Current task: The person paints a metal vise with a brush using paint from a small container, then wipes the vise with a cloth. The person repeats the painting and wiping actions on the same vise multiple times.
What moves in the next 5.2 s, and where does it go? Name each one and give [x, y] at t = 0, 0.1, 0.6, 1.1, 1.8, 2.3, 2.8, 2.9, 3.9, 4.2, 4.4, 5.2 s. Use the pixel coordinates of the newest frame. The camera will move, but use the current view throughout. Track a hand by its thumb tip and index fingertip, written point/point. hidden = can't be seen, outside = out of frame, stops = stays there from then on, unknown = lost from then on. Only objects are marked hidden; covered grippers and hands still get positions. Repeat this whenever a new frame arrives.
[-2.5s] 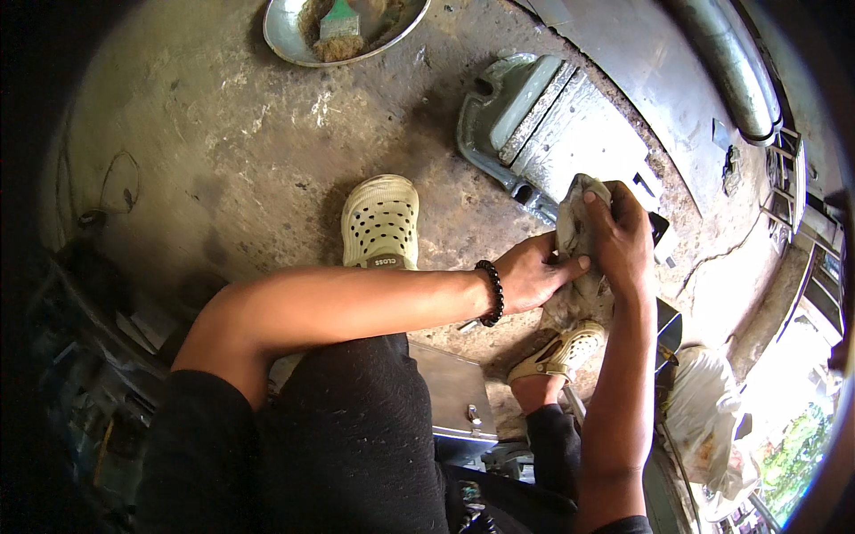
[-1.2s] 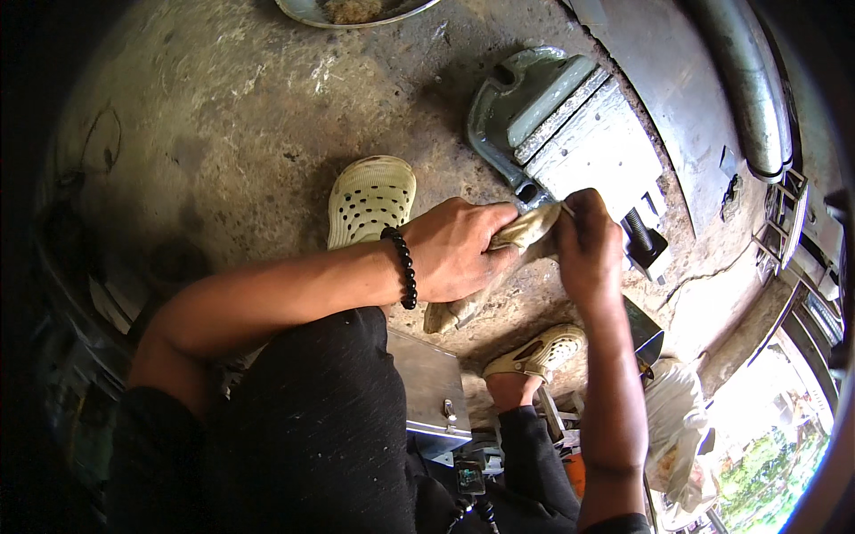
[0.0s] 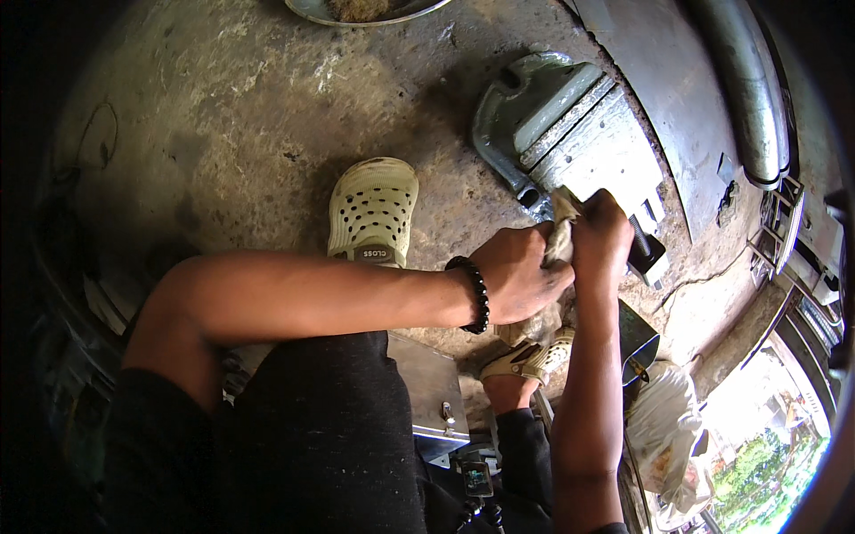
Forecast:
dirty white cloth rag: [554, 254] [544, 241] [541, 234] [572, 284] [532, 241] [542, 248] [567, 268] [572, 276] [447, 310] [513, 322] [600, 290] [623, 291]
left hand: [562, 266]/[536, 259] [555, 259]/[527, 254] [553, 255]/[526, 258] [573, 305]/[553, 294] [542, 270]/[510, 265] [552, 275]/[512, 275] [574, 290]/[541, 283] [579, 297]/[551, 288] [471, 312]/[473, 287] [503, 382]/[529, 306] [493, 327]/[506, 274] [465, 291]/[471, 266]
right hand: [569, 201]/[583, 214] [557, 191]/[572, 203] [550, 189]/[568, 196] [578, 226]/[591, 243] [551, 196]/[568, 209] [559, 204]/[576, 217] [581, 231]/[593, 240] [586, 238]/[596, 246] [504, 307]/[468, 286] [550, 307]/[541, 286] [617, 264]/[619, 246] [620, 302]/[611, 275]

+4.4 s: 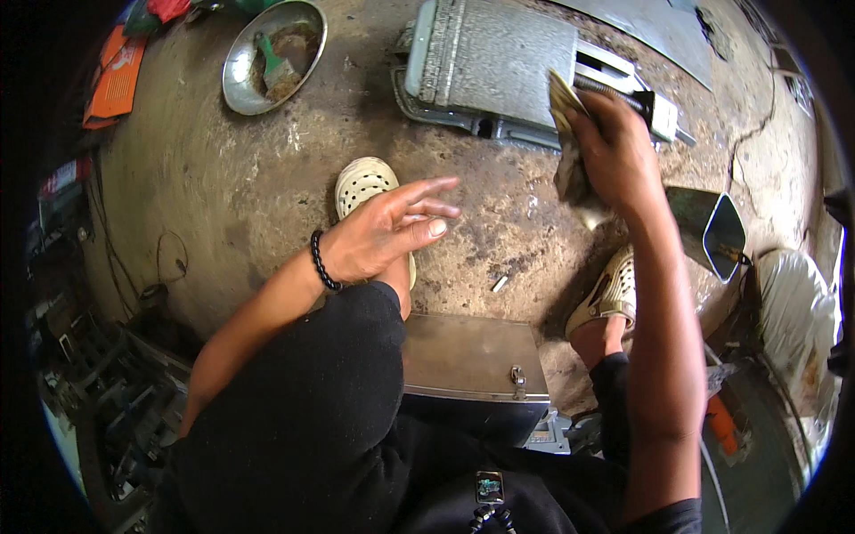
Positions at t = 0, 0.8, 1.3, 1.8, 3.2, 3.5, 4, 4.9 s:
dirty white cloth rag: [572, 154] [630, 155] [534, 118] [507, 187] [547, 198] [538, 186] [555, 195] [531, 177]
left hand: [443, 230]/[457, 187] [415, 215]/[429, 198] [414, 212]/[424, 198] [399, 230]/[412, 216] [309, 217]/[309, 212] [324, 226]/[326, 222] [325, 228]/[327, 220] [331, 232]/[332, 226]
right hand: [558, 115]/[556, 102] [634, 168]/[606, 147] [556, 148]/[557, 123] [536, 138]/[539, 114] [570, 163]/[566, 139] [565, 145]/[550, 128] [573, 152]/[552, 145] [565, 147]/[552, 139]

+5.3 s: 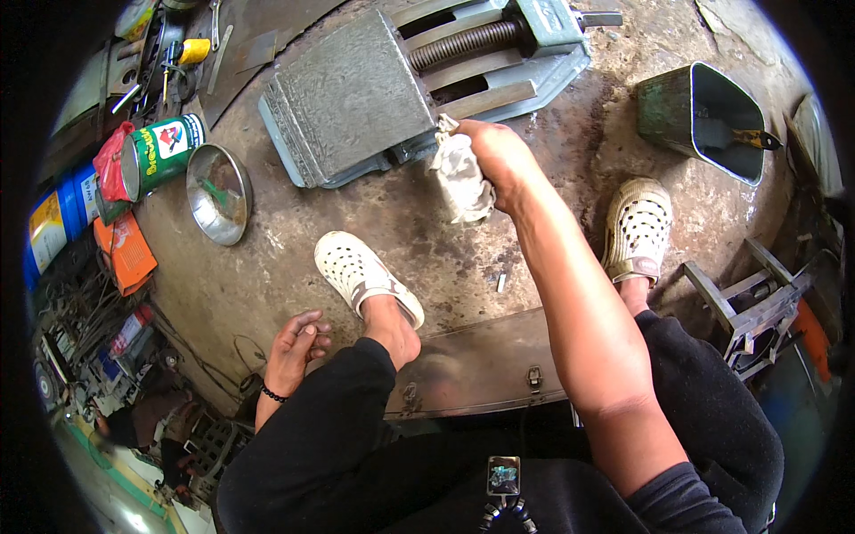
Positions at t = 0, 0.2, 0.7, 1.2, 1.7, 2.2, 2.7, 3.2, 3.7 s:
dirty white cloth rag: [460, 176] [486, 162] [489, 165] [506, 162] [471, 178] [484, 222] [319, 253] [445, 178] [445, 208]
left hand: [310, 325]/[319, 313] [311, 325]/[319, 313] [313, 330]/[322, 316] [314, 327]/[323, 314] [313, 328]/[322, 312] [312, 325]/[319, 309] [326, 299]/[321, 256] [465, 198]/[458, 164] [464, 220]/[463, 190]
right hand: [454, 129]/[440, 138] [465, 125]/[453, 135] [467, 126]/[454, 135] [501, 117]/[478, 127] [474, 127]/[454, 121] [469, 151]/[453, 143] [322, 230]/[332, 200] [464, 122]/[457, 113] [451, 134]/[436, 128]

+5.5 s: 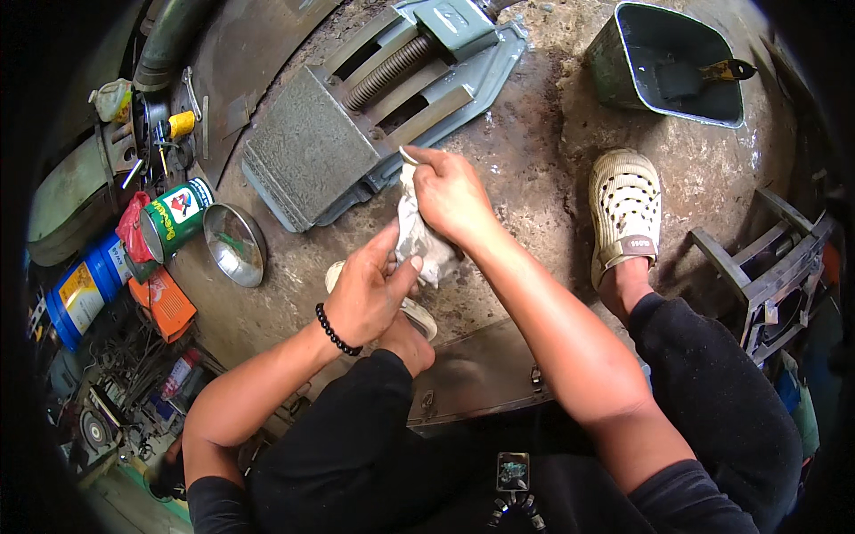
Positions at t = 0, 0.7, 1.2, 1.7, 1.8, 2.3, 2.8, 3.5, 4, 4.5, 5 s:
dirty white cloth rag: [418, 234] [414, 209] [437, 227] [404, 216] [404, 223] [385, 273] [382, 299] [414, 284] [447, 259] [431, 248] [441, 254]
left hand: [415, 261]/[417, 225] [407, 229]/[405, 186] [428, 262]/[430, 218] [403, 241]/[407, 208] [395, 250]/[400, 218] [378, 305]/[377, 290] [343, 304]/[368, 295] [403, 271]/[411, 254] [422, 241]/[425, 229] [398, 216]/[407, 212] [397, 224]/[416, 216]
right hand: [423, 167]/[409, 152] [410, 145]/[395, 135] [440, 167]/[423, 155] [400, 158]/[382, 149] [389, 166]/[366, 157] [387, 236]/[404, 195] [390, 267]/[387, 260] [405, 238]/[404, 223] [448, 204]/[439, 193] [436, 224]/[427, 218] [419, 214]/[416, 206]

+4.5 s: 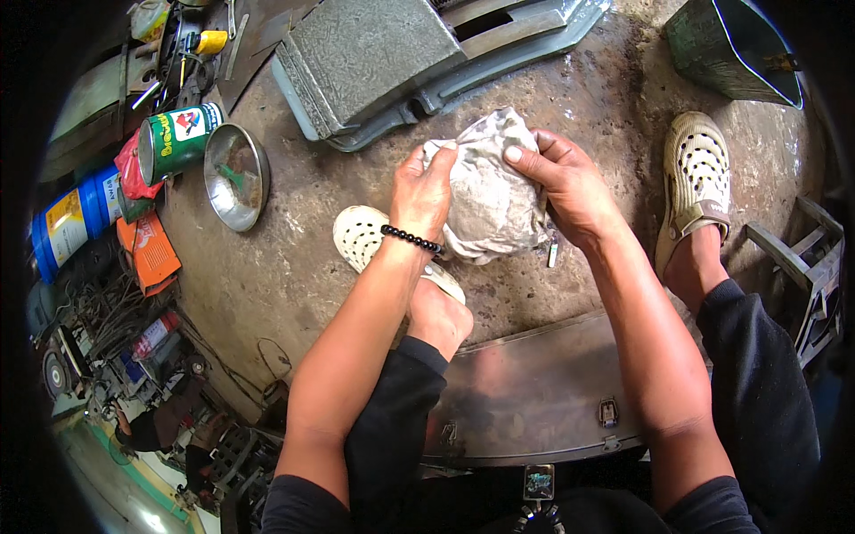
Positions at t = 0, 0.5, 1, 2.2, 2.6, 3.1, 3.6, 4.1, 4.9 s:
dirty white cloth rag: [489, 187] [500, 197] [473, 172] [474, 141] [451, 135] [472, 122] [467, 92] [448, 111] [433, 121]
left hand: [452, 144]/[460, 145] [448, 154]/[467, 157] [473, 188]/[458, 144] [454, 152]/[448, 120] [459, 166]/[459, 129] [469, 119]/[468, 117] [455, 97]/[470, 112] [442, 131]/[456, 145] [425, 143]/[442, 151]
right hand: [510, 145]/[495, 143] [484, 139]/[477, 134] [472, 140]/[463, 132] [504, 98]/[502, 87] [478, 104]/[468, 107] [494, 83]/[492, 86] [493, 57]/[495, 57] [460, 91]/[475, 65] [448, 104]/[456, 68]

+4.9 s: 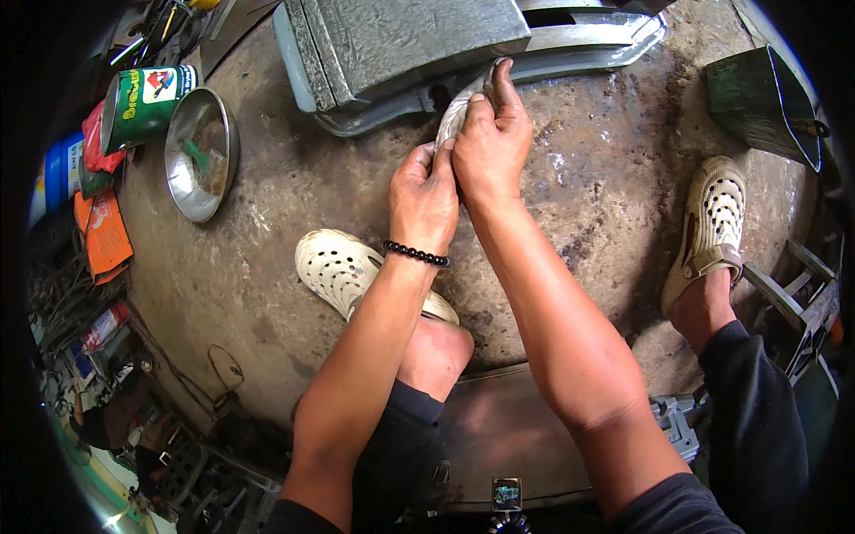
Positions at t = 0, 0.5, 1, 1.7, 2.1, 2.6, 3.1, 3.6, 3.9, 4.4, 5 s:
dirty white cloth rag: [457, 115] [419, 126] [400, 132] [497, 107] [469, 106] [462, 128] [483, 100] [464, 112] [458, 115] [435, 122] [410, 131]
left hand: [445, 139]/[459, 152] [408, 156]/[423, 164] [389, 170]/[400, 170] [484, 131]/[491, 136] [456, 130]/[469, 134] [449, 156]/[458, 156] [470, 125]/[481, 128] [452, 137]/[465, 140] [446, 146]/[458, 146] [426, 159]/[431, 155] [401, 172]/[408, 166]
right hand: [479, 98]/[495, 60] [440, 113]/[456, 74] [419, 123]/[435, 82] [528, 92]/[539, 68] [495, 89]/[508, 64] [487, 116]/[496, 85] [519, 86]/[525, 59] [494, 101]/[505, 60] [485, 110]/[495, 62] [457, 119]/[470, 71] [429, 127]/[442, 78]

